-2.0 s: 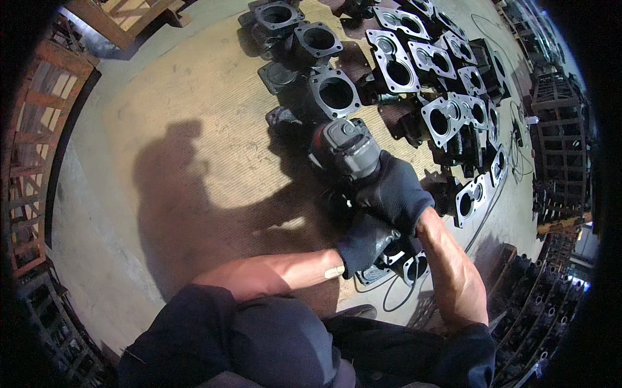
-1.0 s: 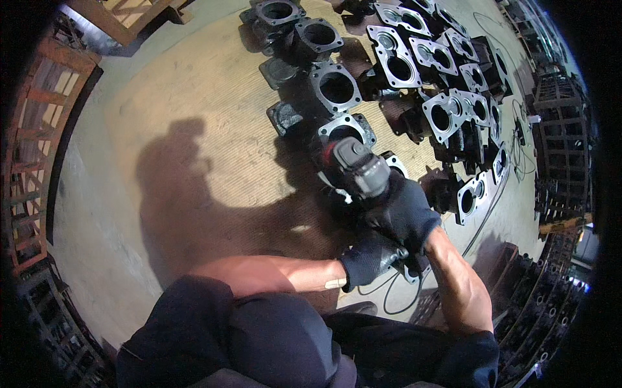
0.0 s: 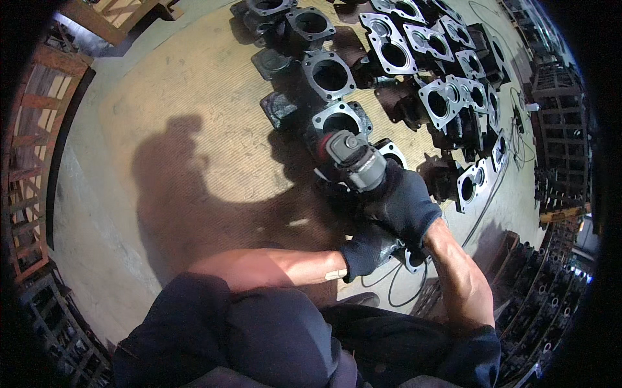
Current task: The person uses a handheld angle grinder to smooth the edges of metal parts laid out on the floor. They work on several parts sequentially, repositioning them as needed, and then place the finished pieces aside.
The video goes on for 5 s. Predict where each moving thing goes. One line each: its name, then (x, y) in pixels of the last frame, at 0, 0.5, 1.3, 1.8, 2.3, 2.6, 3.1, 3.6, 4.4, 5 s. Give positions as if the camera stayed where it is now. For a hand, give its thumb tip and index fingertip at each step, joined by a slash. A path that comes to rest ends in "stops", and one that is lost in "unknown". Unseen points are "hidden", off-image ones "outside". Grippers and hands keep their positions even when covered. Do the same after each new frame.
gray angle grinder with red wheel: (370, 180) (391, 189) (401, 187) (403, 175) (400, 186) (412, 178) (399, 164) (398, 155) (398, 163) (390, 163)
left hand: (399, 245)/(405, 239) (407, 250)/(412, 248) (419, 241)/(423, 239) (427, 237)/(433, 229) (422, 241)/(427, 235) (426, 241)/(428, 241) (418, 233)/(417, 232) (419, 224)/(420, 217) (414, 229)/(414, 225) (411, 228)/(415, 219)
right hand: (367, 196)/(380, 177) (386, 212)/(393, 184) (395, 208)/(404, 180) (396, 197)/(405, 171) (396, 203)/(404, 173) (402, 202)/(412, 177) (387, 181)/(395, 164) (392, 177)/(396, 159) (388, 182)/(396, 161) (383, 179)/(391, 165)

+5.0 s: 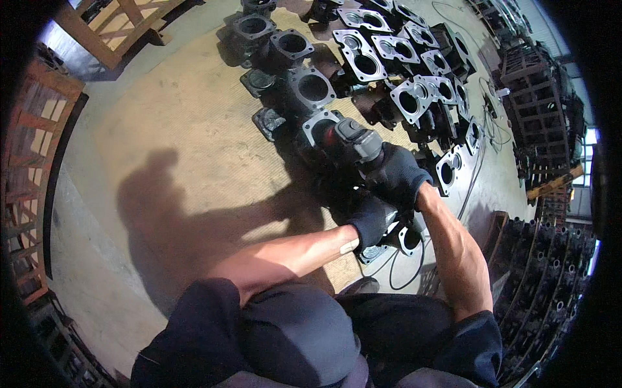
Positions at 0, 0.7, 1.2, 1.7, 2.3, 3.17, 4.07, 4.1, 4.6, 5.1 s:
gray angle grinder with red wheel: (369, 157) (441, 159) (418, 96) (394, 58) (406, 109) (357, 161) (361, 160) (361, 158) (350, 143) (348, 129)
left hand: (398, 211)/(400, 204) (345, 10)/(334, 0) outside (426, 133)/(419, 135) (420, 182)/(425, 178) (376, 204)/(387, 205) (384, 215)/(393, 212) (383, 213)/(392, 210) (378, 195)/(384, 192) (378, 182)/(384, 182)
right hand: (366, 171)/(371, 158) (422, 173)/(426, 165) (414, 116)/(416, 114) (388, 82)/(390, 77) (393, 120)/(394, 103) (349, 166)/(357, 145) (351, 164)/(361, 144) (351, 162)/(360, 143) (341, 149)/(351, 129) (343, 137)/(350, 120)

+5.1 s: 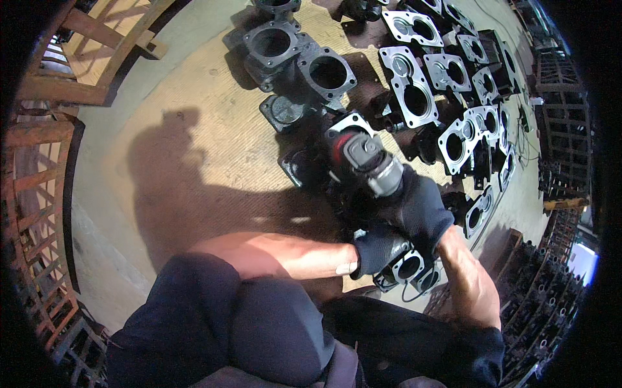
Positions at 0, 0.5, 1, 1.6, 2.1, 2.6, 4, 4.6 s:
gray angle grinder with red wheel: (387, 186) (396, 170) (389, 163) (390, 157) (390, 153) (401, 206) (388, 216) (392, 216)
left hand: (408, 248)/(414, 242) (409, 240)/(415, 235) (410, 231)/(415, 227) (412, 224)/(413, 221) (410, 222)/(411, 218) (415, 268)/(416, 265) (402, 273)/(407, 266) (412, 275)/(417, 267)
right hand: (381, 206)/(390, 179) (385, 191)/(393, 164) (388, 184)/(394, 157) (386, 177)/(392, 153) (384, 177)/(394, 150) (391, 225)/(400, 198) (382, 233)/(394, 206) (390, 238)/(397, 207)

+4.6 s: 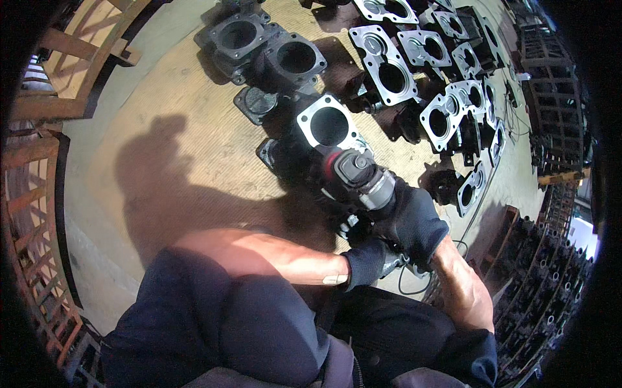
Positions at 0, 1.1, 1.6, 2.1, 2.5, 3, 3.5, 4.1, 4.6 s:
gray angle grinder with red wheel: (379, 199) (395, 190) (442, 173) (410, 185) (394, 164) (384, 136) (396, 143) (396, 106) (396, 96)
left hand: (406, 259)/(411, 250) (410, 249)/(413, 252) (439, 241)/(443, 229) (318, 115)/(312, 97) outside (388, 39)/(357, 16) (350, 246)/(345, 234) (433, 194)/(423, 172) (421, 194)/(408, 164)
right hand: (377, 221)/(383, 189) (381, 205)/(392, 184) (423, 198)/(427, 181) (397, 210)/(400, 189) (376, 181)/(379, 159) (381, 157)/(380, 128) (390, 159)/(389, 135) (393, 128)/(392, 111) (382, 135)/(380, 125)

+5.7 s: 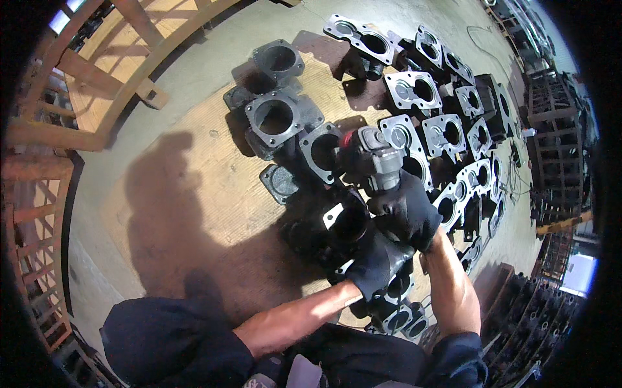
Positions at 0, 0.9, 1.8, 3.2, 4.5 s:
gray angle grinder with red wheel: (385, 178) (353, 175) (358, 172) (360, 202) (378, 205)
left hand: (410, 242)/(395, 211) (396, 243)/(388, 226) (397, 243)/(392, 227) (392, 262)/(387, 240) (412, 274)/(410, 255)
right hand: (370, 203)/(367, 179) (347, 203)/(346, 172) (348, 204)/(345, 178) (341, 224)/(345, 203) (368, 233)/(374, 206)

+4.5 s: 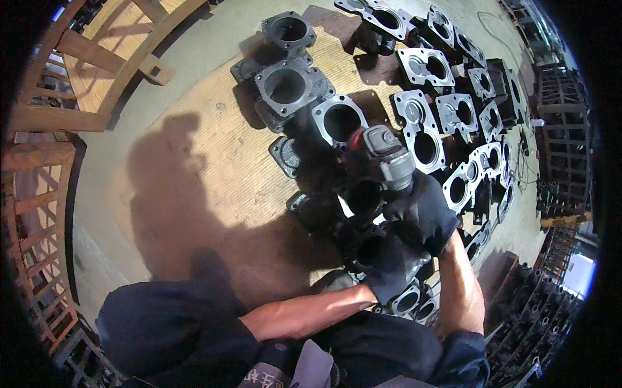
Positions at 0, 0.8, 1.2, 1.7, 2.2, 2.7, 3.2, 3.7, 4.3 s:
gray angle grinder with red wheel: (397, 181) (398, 197) (400, 188) (397, 204) (390, 199) (398, 200) (404, 195) (401, 149) (388, 139)
left hand: (427, 256)/(426, 236) (425, 264)/(424, 251) (427, 257)/(426, 234) (423, 272)/(416, 243) (422, 266)/(414, 242) (419, 267)/(417, 255) (429, 267)/(423, 245) (430, 222)/(426, 203) (417, 204)/(414, 188)
right hand: (387, 209)/(393, 182) (387, 220)/(390, 188) (387, 212)/(392, 190) (387, 224)/(389, 201) (378, 222)/(381, 189) (382, 227)/(386, 199) (388, 223)/(391, 199) (389, 173)/(392, 160) (375, 157)/(379, 141)

